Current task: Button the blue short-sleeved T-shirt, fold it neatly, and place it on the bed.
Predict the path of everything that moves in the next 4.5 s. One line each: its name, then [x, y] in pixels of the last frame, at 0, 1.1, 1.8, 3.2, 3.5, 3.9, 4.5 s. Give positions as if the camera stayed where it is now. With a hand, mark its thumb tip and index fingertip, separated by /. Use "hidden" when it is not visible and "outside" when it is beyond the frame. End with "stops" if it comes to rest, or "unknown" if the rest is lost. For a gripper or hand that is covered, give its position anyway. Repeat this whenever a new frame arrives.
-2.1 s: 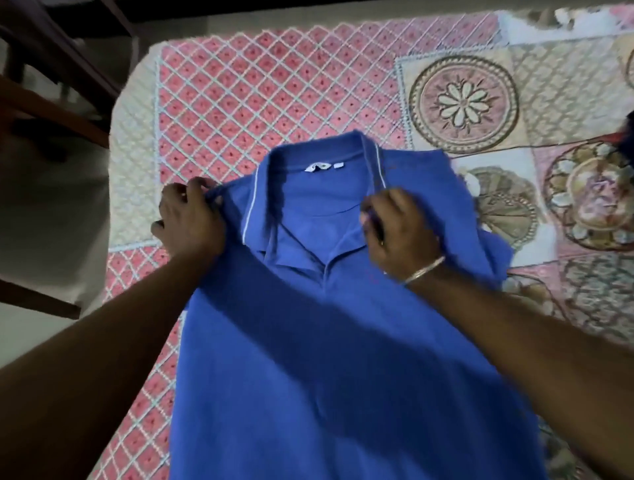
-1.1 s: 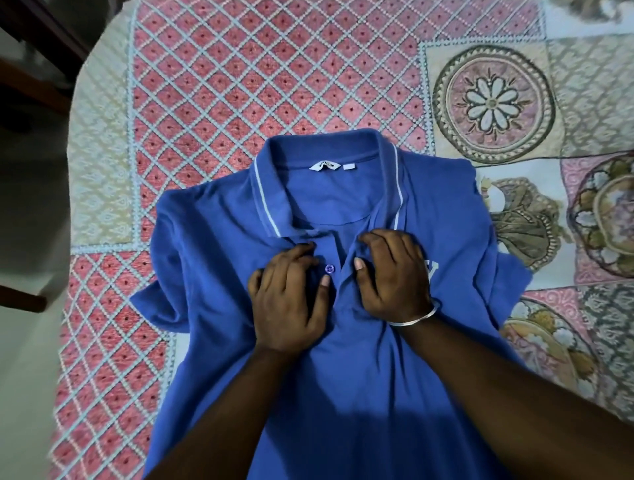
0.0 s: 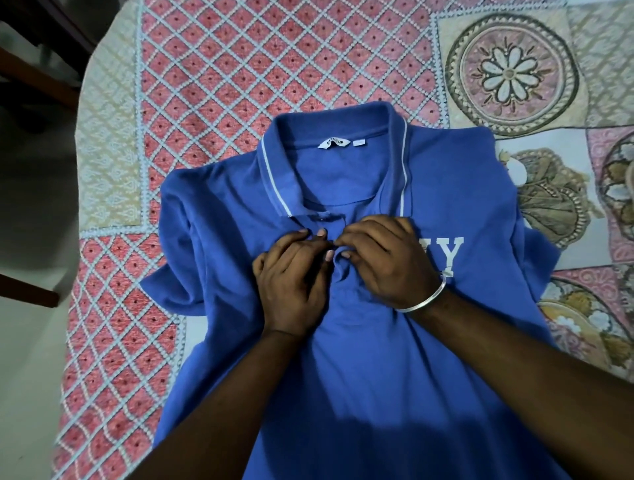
left hand: [325, 249]/[329, 243] [335, 250]/[337, 242] [337, 248]/[334, 250] [332, 238]/[326, 257] [318, 226]/[316, 219] [330, 219]/[329, 208] [327, 213]/[330, 204]
right hand: [347, 237]/[343, 232] [355, 243]/[349, 236] [353, 239]/[351, 233] [350, 242]/[356, 219] [354, 243]/[360, 216] [378, 241]/[373, 218] [340, 209]/[339, 200]

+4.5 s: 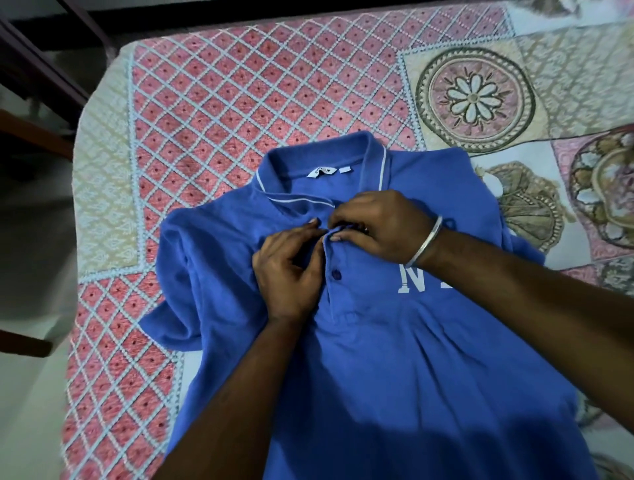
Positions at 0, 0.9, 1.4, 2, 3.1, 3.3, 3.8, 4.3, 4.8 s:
blue short-sleeved polo shirt: [357, 381] [355, 380] [355, 380] [363, 374] [368, 372] [364, 376] [384, 393] [420, 389] [422, 392]
left hand: [321, 237]/[323, 228] [332, 239]/[324, 230] [321, 234]/[325, 231] [292, 225]/[283, 203] [303, 247]/[297, 224] [304, 246]/[297, 224] [401, 250]/[391, 218] [484, 260]/[452, 212] [479, 263]/[450, 216]
right hand: [334, 232]/[332, 224] [335, 234]/[327, 225] [336, 218]/[336, 208] [337, 218]/[340, 203] [343, 214]/[350, 196] [407, 191]/[413, 176] [477, 221]/[486, 211] [546, 224]/[547, 230] [594, 214]/[625, 216]

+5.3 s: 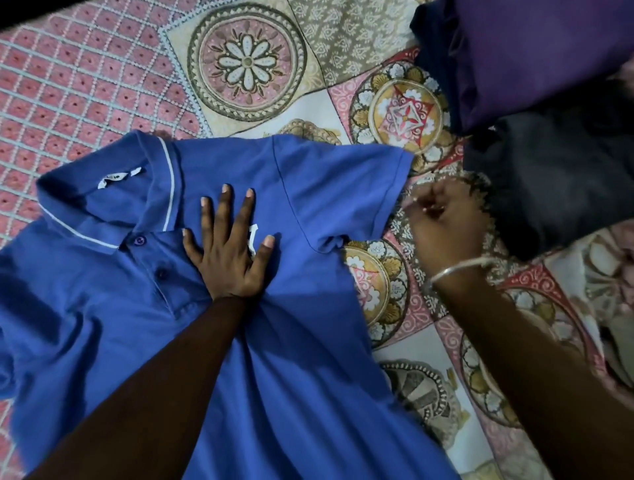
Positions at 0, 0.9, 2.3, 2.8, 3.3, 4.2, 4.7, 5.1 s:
blue short-sleeved polo shirt: [223, 371] [256, 385] [216, 370] [205, 375] [193, 391] [163, 415] [191, 403] [258, 379]
left hand: [271, 231]/[247, 191] [376, 180]/[359, 171] outside outside outside/[14, 408] outside outside [236, 216]/[203, 208]
right hand: [407, 202]/[415, 198] outside outside/[301, 479] outside/[250, 457] [164, 407]/[165, 345] [172, 400]/[173, 339] [156, 421]/[163, 348] [180, 372]/[209, 299]

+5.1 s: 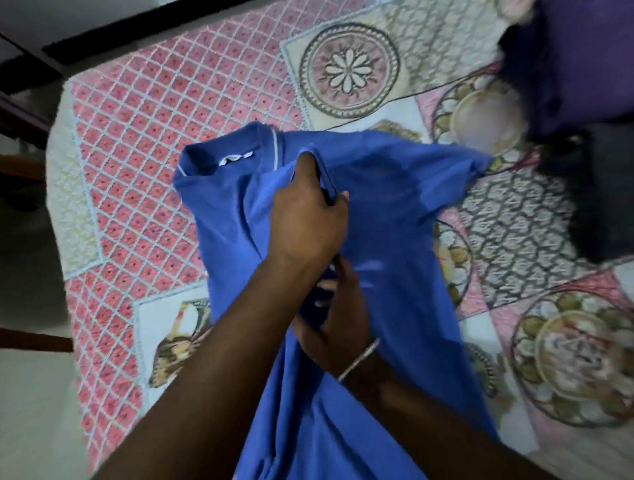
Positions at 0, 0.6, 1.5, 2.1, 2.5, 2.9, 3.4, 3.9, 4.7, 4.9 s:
blue short-sleeved polo shirt: [347, 317] [381, 288] [372, 285] [381, 278] [381, 278] [364, 283] [364, 291] [366, 289] [370, 296] [366, 300]
left hand: [344, 185]/[321, 175] [402, 141]/[413, 157] [371, 174]/[391, 150] [446, 144]/[438, 138] [478, 171]/[466, 155] [360, 165]/[348, 146] [323, 147]/[305, 142] [330, 136]/[328, 124] [373, 234]/[379, 203] [372, 232]/[379, 203]
right hand: [286, 301]/[311, 249] [453, 211]/[464, 210] [463, 224]/[482, 221] [431, 202]/[442, 205] [472, 229]/[474, 225] [447, 205]/[451, 195] [453, 204]/[455, 195] [455, 207]/[458, 197] [396, 290]/[402, 307] [367, 303]/[375, 317]

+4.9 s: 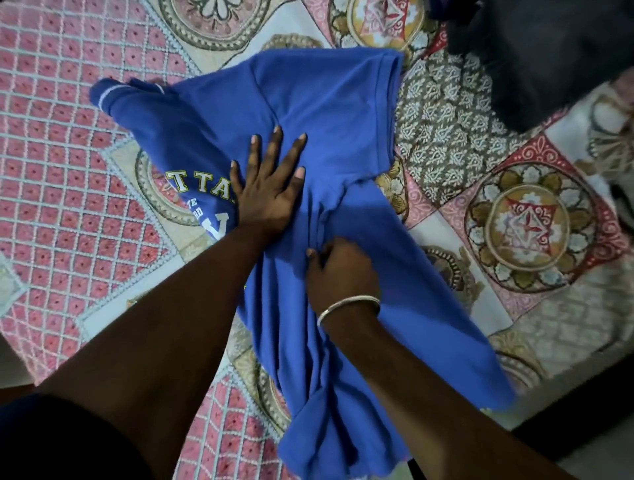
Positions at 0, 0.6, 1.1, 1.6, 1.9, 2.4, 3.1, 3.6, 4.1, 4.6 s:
blue short-sleeved polo shirt: [312, 242] [323, 260] [321, 262] [326, 252] [319, 249] [316, 252] [324, 264] [322, 262] [322, 259] [318, 257]
left hand: [299, 170]/[297, 137] [330, 194]/[348, 163] [310, 316]/[278, 307] [299, 403]/[311, 415] [340, 418]/[342, 436] [345, 468]/[347, 471] [306, 357]/[287, 326] [276, 278]/[239, 266] [195, 128]/[166, 101] [177, 109]/[161, 110]
right hand: [310, 244]/[324, 256] [403, 389]/[403, 383] [432, 374]/[443, 384] [503, 388]/[492, 370] [463, 350]/[483, 350] [466, 377]/[470, 362] [419, 278]/[419, 253] [348, 187]/[349, 156] [319, 72]/[325, 63] [339, 73]/[335, 65]

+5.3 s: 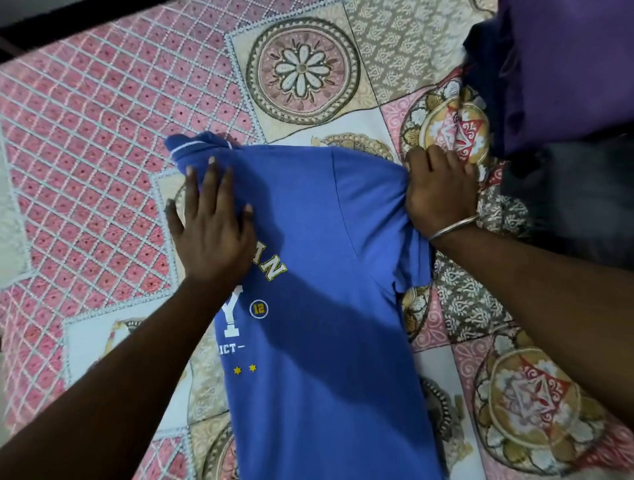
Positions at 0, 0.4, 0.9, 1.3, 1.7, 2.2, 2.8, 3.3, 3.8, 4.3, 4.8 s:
blue short-sleeved polo shirt: [317, 332] [318, 328] [326, 332] [326, 332] [324, 335] [311, 369] [312, 376] [325, 380] [313, 382] [304, 368] [300, 363]
left hand: [245, 206]/[224, 169] [247, 199]/[218, 164] [301, 255]/[285, 219] [301, 256]/[284, 220] [303, 258]/[287, 220] [328, 216]/[307, 223] [347, 354]/[380, 302] [366, 321]/[375, 319] [375, 351]/[357, 327] [359, 345]/[350, 290] [286, 415]/[267, 386]
right hand: [418, 168]/[420, 157] [417, 165]/[420, 157] [415, 164]/[415, 158] [398, 229]/[442, 234] [401, 219]/[414, 231] [306, 283]/[295, 263] outside outside outside outside/[377, 474] outside

